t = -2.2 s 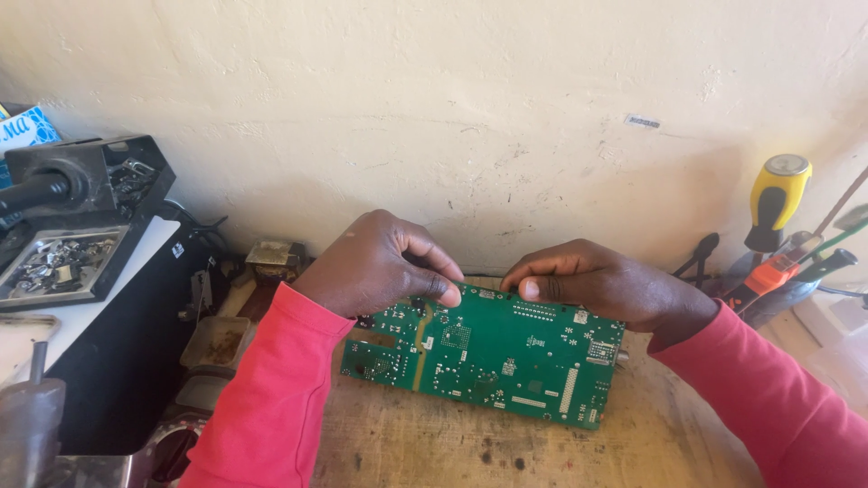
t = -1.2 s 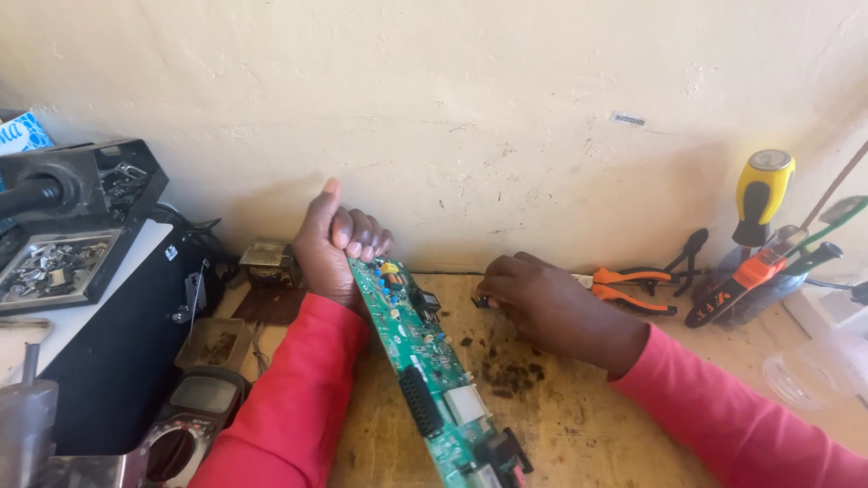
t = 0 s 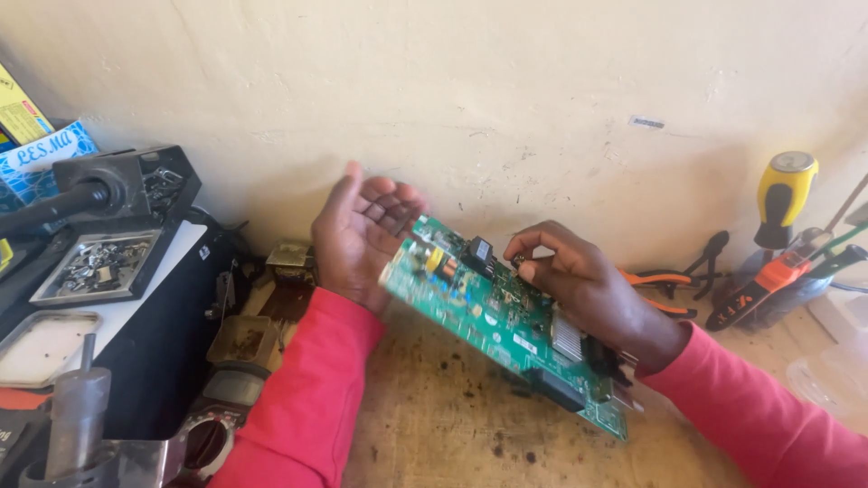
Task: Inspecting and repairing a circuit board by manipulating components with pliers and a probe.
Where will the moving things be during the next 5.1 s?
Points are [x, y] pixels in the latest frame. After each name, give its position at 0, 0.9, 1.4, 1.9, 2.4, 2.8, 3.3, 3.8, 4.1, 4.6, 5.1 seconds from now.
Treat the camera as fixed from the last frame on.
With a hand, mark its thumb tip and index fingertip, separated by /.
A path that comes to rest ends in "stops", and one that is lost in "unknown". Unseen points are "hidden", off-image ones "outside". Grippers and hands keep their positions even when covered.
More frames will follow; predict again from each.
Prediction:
green circuit board: [509, 325] [474, 289] [474, 288] [477, 290] [478, 290] [480, 291] [479, 291] [476, 284] [477, 285] [478, 294] [483, 309]
small metal and blue VGA connector: [519, 262] [490, 320] [491, 312] [499, 310] [499, 306] [503, 303] [506, 303] [503, 287] [498, 288] [497, 302] [480, 319]
left hand: [348, 165]/[387, 188] [441, 231]/[440, 234] [439, 232]/[436, 237] [441, 237]/[437, 243] [449, 243]/[444, 248] [449, 246]/[444, 253] [448, 245]/[443, 253] [441, 245]/[434, 254] [437, 251]/[428, 261] [452, 259]/[431, 261] [476, 317]/[481, 309]
right hand: [524, 270]/[507, 252] [485, 329]/[485, 311] [498, 312]/[488, 300] [503, 309]/[493, 293] [504, 307]/[495, 287] [508, 301]/[499, 285] [510, 300]/[502, 285] [511, 316]/[493, 273] [508, 296]/[503, 288] [502, 309]/[507, 308] [494, 322]/[499, 331]

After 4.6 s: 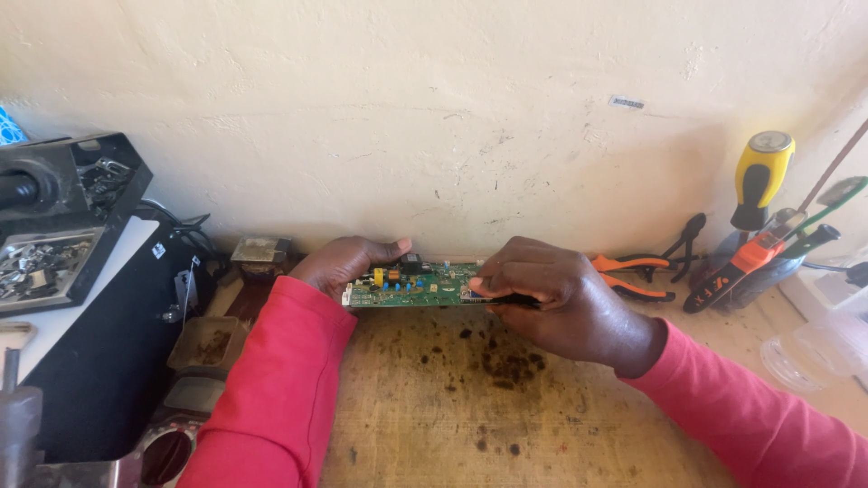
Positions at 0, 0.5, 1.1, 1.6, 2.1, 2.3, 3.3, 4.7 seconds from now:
small metal and blue VGA connector: [476, 293] [459, 311] [462, 316] [462, 316] [462, 301] stops
left hand: [429, 249]/[408, 251] [455, 309]/[460, 300] [453, 320]/[457, 311] [452, 321]/[458, 309] [445, 330]/[453, 303] [445, 329]/[453, 295] [444, 319]/[447, 305] [440, 313]/[453, 301]
right hand: [481, 300]/[487, 299] [474, 313]/[479, 323] [472, 319]/[480, 317] [471, 319]/[482, 315] [479, 307]/[487, 299] [481, 306]/[486, 298] [475, 298]/[469, 303] [472, 309]/[485, 316]

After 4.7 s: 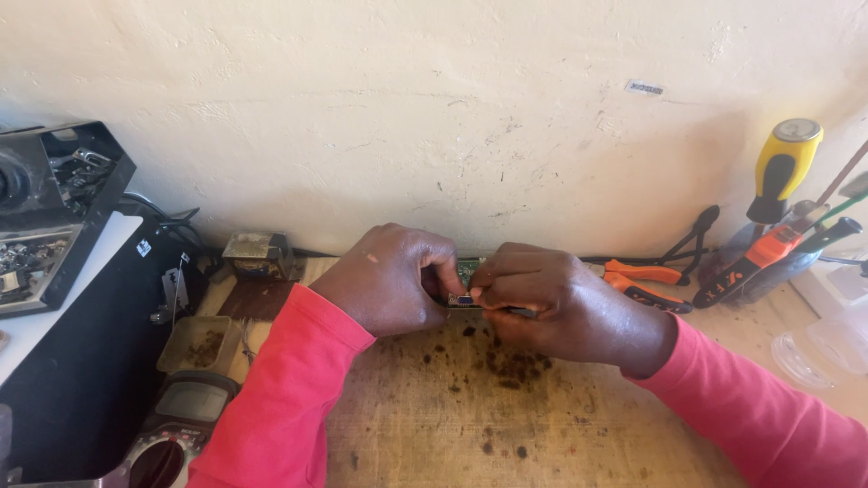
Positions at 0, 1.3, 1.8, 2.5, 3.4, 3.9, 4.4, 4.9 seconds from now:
small metal and blue VGA connector: [464, 300] [464, 295] [465, 294] [465, 297] [462, 300] [463, 299] [465, 281] [468, 277]
left hand: [442, 310]/[455, 297] [445, 317]/[458, 297] [447, 292]/[460, 285] [459, 298]/[465, 290] [455, 304]/[457, 296] [455, 303]/[457, 295] [447, 320]/[458, 285] [437, 292]/[458, 282]
right hand: [476, 307]/[490, 315] [477, 297]/[486, 308] [478, 298]/[485, 307] [476, 302]/[482, 313] [470, 304]/[480, 314] [472, 303]/[482, 313] [477, 285]/[489, 298] [481, 278]/[490, 291]

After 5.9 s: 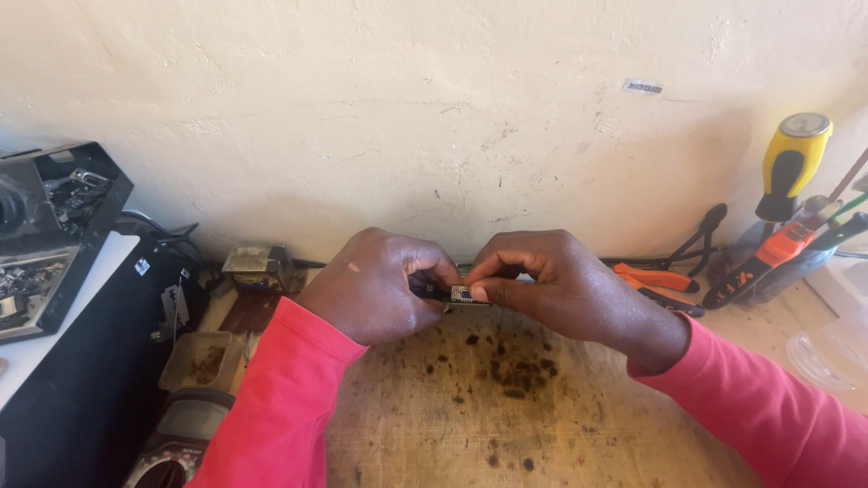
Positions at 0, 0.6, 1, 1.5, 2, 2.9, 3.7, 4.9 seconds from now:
green circuit board: [465, 291] [465, 284] [480, 291] [486, 283] [466, 274] [465, 272] [465, 272] [455, 276]
small metal and blue VGA connector: [464, 293] [461, 292] [476, 287] [476, 281] [457, 268] [458, 266] [455, 266] [446, 271]
black metal tweezers: hidden hidden [602, 335] [602, 335] [595, 333] [656, 247] [486, 204] [482, 253]
left hand: [440, 306]/[456, 292] [446, 303]/[440, 287] [457, 299]/[473, 283] [444, 295]/[473, 278] [426, 283]/[455, 264] [428, 284]/[457, 262] [428, 287]/[457, 265] [425, 292]/[453, 269]
right hand: [473, 288]/[473, 292] [473, 286]/[480, 296] [485, 283]/[491, 286] [648, 254]/[627, 276] [585, 337]/[618, 329] [696, 235]/[712, 243] [468, 230]/[466, 232] [462, 263]/[464, 263]

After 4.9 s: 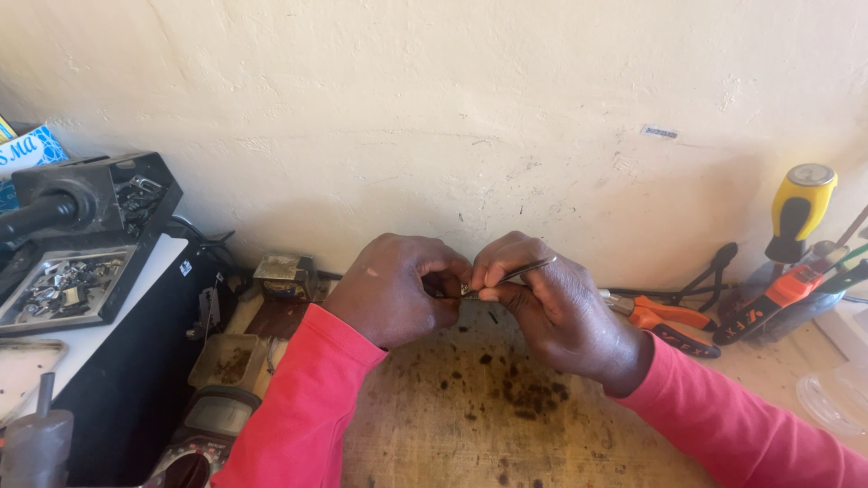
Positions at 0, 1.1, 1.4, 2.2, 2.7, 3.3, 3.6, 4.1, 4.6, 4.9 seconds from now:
small metal and blue VGA connector: [467, 289] [468, 291] [468, 291] [467, 291] [483, 294] [482, 292] [482, 280] [483, 276] [483, 279] [484, 284]
black metal tweezers: [518, 271] [523, 278] [521, 280] [522, 293] [522, 201] [505, 261] [498, 255] [501, 252] [502, 257] [499, 260]
left hand: [445, 308]/[473, 288] [446, 309]/[475, 292] [444, 309]/[475, 292] [455, 309]/[475, 291] [457, 310]/[475, 294] [460, 308]/[480, 290] [455, 296]/[475, 281] [464, 289]/[485, 269] [472, 294]/[490, 273] [469, 296]/[486, 276]
right hand: [486, 282]/[488, 282] [497, 288]/[497, 288] [496, 288]/[497, 291] [491, 289]/[482, 299] [527, 243]/[531, 176] [496, 284]/[490, 290] [500, 295]/[493, 284] [500, 286]/[508, 287] stops

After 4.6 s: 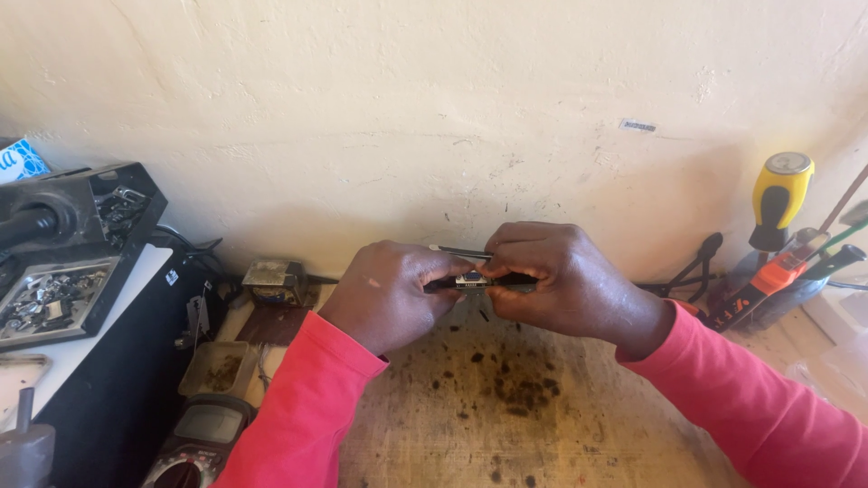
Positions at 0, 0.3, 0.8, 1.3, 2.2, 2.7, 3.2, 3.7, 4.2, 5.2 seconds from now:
green circuit board: [475, 283] [474, 287] [473, 287] [475, 291] [484, 305] [480, 295] [474, 292] stops
small metal and blue VGA connector: [471, 278] [472, 283] [471, 281] [471, 287] [475, 306] [474, 291] [466, 280] [466, 274] [463, 275] [471, 276]
black metal tweezers: [481, 256] [481, 258] [480, 256] [482, 257] [529, 243] [524, 243] [514, 230] [510, 231] [511, 230] [533, 218]
left hand: [461, 294]/[478, 272] [458, 296]/[474, 275] [459, 294]/[475, 276] [471, 302]/[478, 278] [464, 319]/[472, 307] [462, 303]/[468, 299] [457, 296]/[441, 299] [456, 290]/[438, 297] [458, 292]/[436, 302] [462, 269]/[474, 270]
right hand: [482, 283]/[490, 286] [487, 284]/[490, 287] [490, 286]/[489, 284] [487, 299]/[482, 283] [541, 282]/[498, 238] [511, 259]/[507, 280] [504, 234]/[499, 255] [502, 235]/[499, 254] [499, 235]/[494, 252] [520, 214]/[496, 233]

